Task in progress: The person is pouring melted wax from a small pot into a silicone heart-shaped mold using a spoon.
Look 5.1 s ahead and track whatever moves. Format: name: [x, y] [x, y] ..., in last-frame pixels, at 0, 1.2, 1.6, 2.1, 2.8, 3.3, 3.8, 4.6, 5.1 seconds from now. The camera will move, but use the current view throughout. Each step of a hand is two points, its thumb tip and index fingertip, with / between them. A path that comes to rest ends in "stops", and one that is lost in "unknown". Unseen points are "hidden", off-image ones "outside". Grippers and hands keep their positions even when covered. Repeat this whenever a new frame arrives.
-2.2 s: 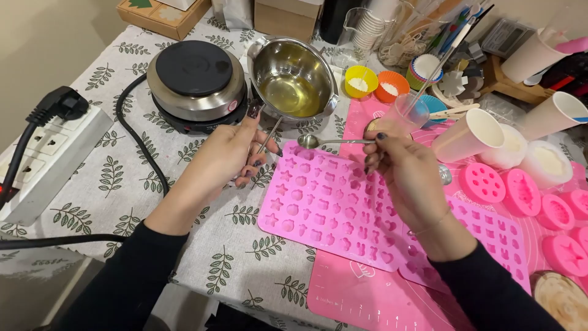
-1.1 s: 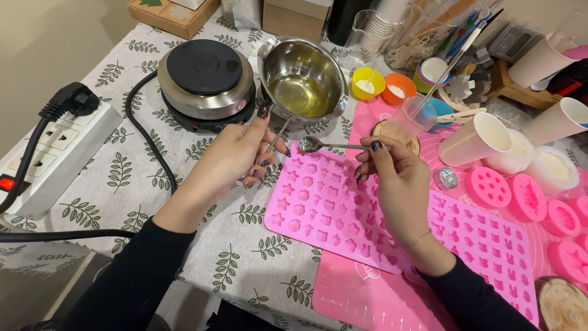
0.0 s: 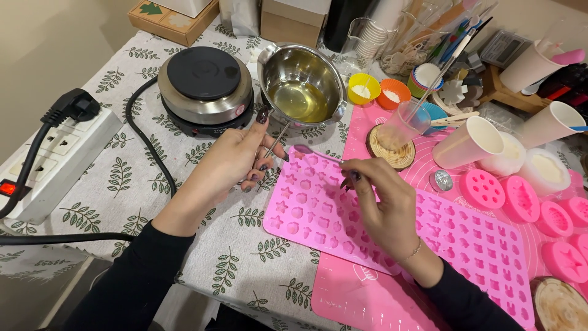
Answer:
small steel melting pot: [301, 85] [313, 84] [339, 103] [366, 146] [378, 190] [420, 206] [546, 275] [311, 143] [299, 134]
long metal spoon: [323, 156] [379, 169] [425, 180] [458, 166] [464, 203] [586, 242] outside [581, 230] [491, 143]
left hand: [263, 119]/[280, 156] [265, 118]/[283, 155] [275, 141]/[288, 177] [292, 184]/[302, 227] [296, 239]/[299, 270] [339, 242]/[336, 279] [463, 290]/[453, 327] [257, 194]/[258, 234] [238, 199]/[240, 226]
right hand: [358, 174]/[348, 165] [433, 176]/[415, 174] [488, 196]/[467, 189] [527, 187]/[503, 178] [524, 225]/[491, 209] outside outside outside [517, 127]/[499, 135]

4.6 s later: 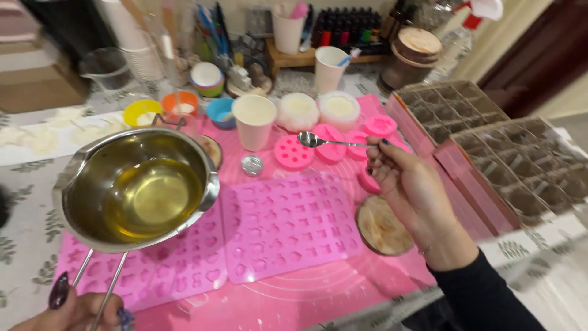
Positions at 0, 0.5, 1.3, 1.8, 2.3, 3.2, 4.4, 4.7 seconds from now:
small steel melting pot: [138, 188] [106, 190] [108, 190] [47, 185] outside outside [106, 192] [172, 186]
long metal spoon: [342, 143] [259, 108] [263, 102] [263, 102] [263, 102] [263, 102] [260, 107] [278, 85]
round wood slice coaster: [386, 225] [386, 225] [386, 225] [389, 222] [410, 208] [108, 171] [96, 182] [93, 185]
left hand: [89, 276]/[123, 312] [42, 302]/[82, 322] [26, 296]/[82, 318] outside/[33, 320] outside outside outside [133, 307]/[131, 313]
right hand: [388, 145]/[373, 141] [264, 86]/[263, 97] [297, 124]/[311, 107] [387, 252]/[404, 211] [416, 207]/[427, 176] [135, 154]/[129, 138] [268, 80]/[266, 94] [326, 54]/[311, 64]

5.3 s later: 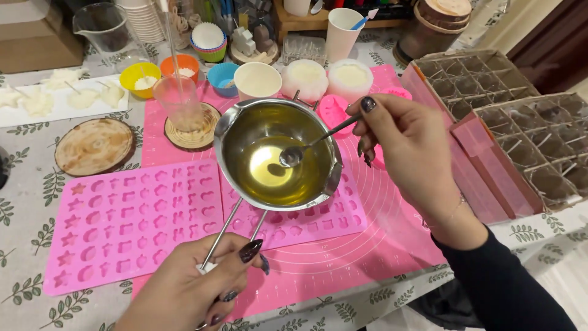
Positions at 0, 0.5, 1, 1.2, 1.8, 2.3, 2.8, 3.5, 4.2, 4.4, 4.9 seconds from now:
small steel melting pot: [278, 154] [279, 145] [262, 146] [257, 146] [257, 146] [258, 147] [268, 146] [279, 146] [267, 143] stops
long metal spoon: [326, 136] [317, 144] [346, 132] [365, 130] [374, 141] [370, 145] [348, 137] [337, 151] [374, 149] [375, 153] [377, 157]
left hand: [247, 255]/[252, 259] [254, 242]/[254, 250] [237, 242]/[242, 242] [231, 242]/[236, 243] [230, 245]/[236, 245] [231, 245]/[236, 246] [243, 244]/[240, 252] [250, 244]/[248, 251] [242, 240]/[240, 247] [239, 239]/[241, 244] [244, 237]/[244, 244]
right hand: [369, 105]/[351, 114] [357, 117]/[343, 126] [391, 109]/[377, 115] [409, 113]/[397, 117] [414, 126]/[400, 131] [404, 139]/[393, 139] [400, 116]/[382, 121] [381, 130]/[368, 135] [420, 132]/[405, 138] [419, 138]/[404, 146] [419, 148]/[406, 149]

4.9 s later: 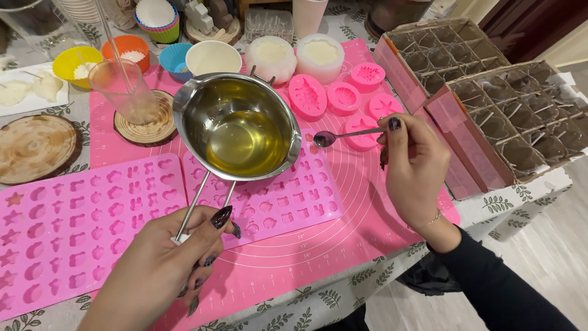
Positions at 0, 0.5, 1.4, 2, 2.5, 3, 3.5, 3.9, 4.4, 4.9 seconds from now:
long metal spoon: [355, 133] [357, 127] [297, 134] [303, 130] [354, 146] [360, 160] [359, 159] [304, 129] [291, 140] [336, 144]
left hand: [218, 228]/[220, 235] [224, 220]/[231, 236] [225, 218]/[236, 230] [224, 214]/[233, 225] [219, 212]/[231, 221] [219, 216]/[232, 225] [221, 216]/[232, 225] stops
right hand: [396, 121]/[384, 123] [408, 119]/[394, 121] [337, 105]/[322, 113] [349, 110]/[334, 116] [405, 131]/[389, 135] [407, 146]/[389, 148] [409, 146]/[392, 146] [351, 110]/[336, 113] [332, 121]/[318, 126] [385, 128]/[369, 131]

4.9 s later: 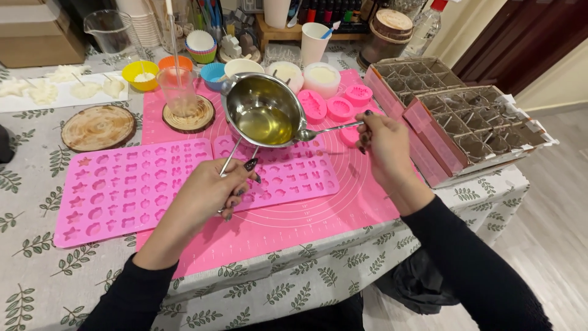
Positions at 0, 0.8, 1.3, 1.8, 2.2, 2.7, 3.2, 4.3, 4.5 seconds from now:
long metal spoon: [333, 129] [357, 150] [351, 153] [341, 120] [311, 125] [318, 123] [353, 151] [353, 132] [318, 119]
right hand: [368, 116]/[357, 119] [391, 137]/[378, 141] [378, 147]/[372, 145] [382, 110]/[368, 113] [341, 110]/[331, 115] [354, 114]/[343, 116] [390, 138]/[379, 142] [396, 125]/[382, 129] [355, 107]/[343, 109]

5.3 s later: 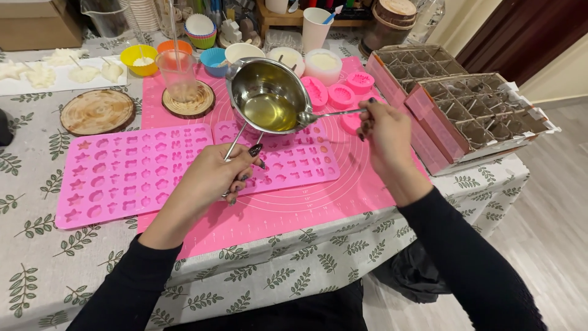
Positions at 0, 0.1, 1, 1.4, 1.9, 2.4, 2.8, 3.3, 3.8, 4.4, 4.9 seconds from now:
long metal spoon: [334, 113] [346, 121] [362, 149] [360, 138] [361, 144] [365, 159] [361, 157] [310, 108] [313, 112] [355, 137] [366, 162]
right hand: [371, 104]/[360, 106] [384, 111]/[373, 114] [397, 138]/[385, 140] [398, 131]/[386, 133] [399, 137]/[388, 138] [403, 148]/[389, 152] [396, 147]/[387, 148] [339, 89]/[328, 95] [347, 98]/[337, 102] [393, 125]/[383, 128] [402, 148]/[390, 154]

